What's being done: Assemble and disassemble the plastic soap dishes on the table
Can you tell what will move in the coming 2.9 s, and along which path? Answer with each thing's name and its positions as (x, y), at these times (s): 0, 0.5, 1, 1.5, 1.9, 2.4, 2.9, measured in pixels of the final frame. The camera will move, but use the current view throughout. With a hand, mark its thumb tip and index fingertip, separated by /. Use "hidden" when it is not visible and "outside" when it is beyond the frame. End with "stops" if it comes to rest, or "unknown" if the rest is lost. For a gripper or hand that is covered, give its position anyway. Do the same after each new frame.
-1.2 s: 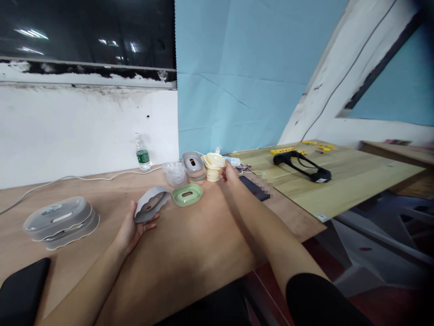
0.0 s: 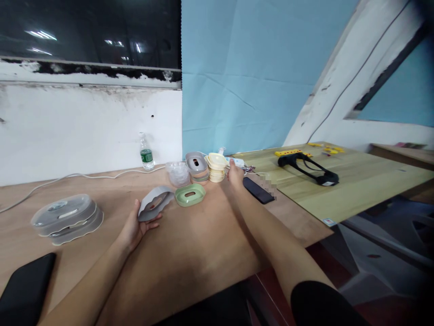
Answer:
gray scalloped soap dish base: (155, 203) (162, 208) (193, 197) (192, 192) stops
gray soap dish with clear lid: (64, 213) (64, 213) (64, 213) (64, 213) (64, 213) (76, 209) (143, 209)
left hand: (141, 201)/(156, 203) (142, 202)/(162, 208) (148, 204)/(161, 208) (160, 210)/(163, 209) (137, 205)/(132, 196) (103, 204)/(86, 197) (157, 217)/(154, 204)

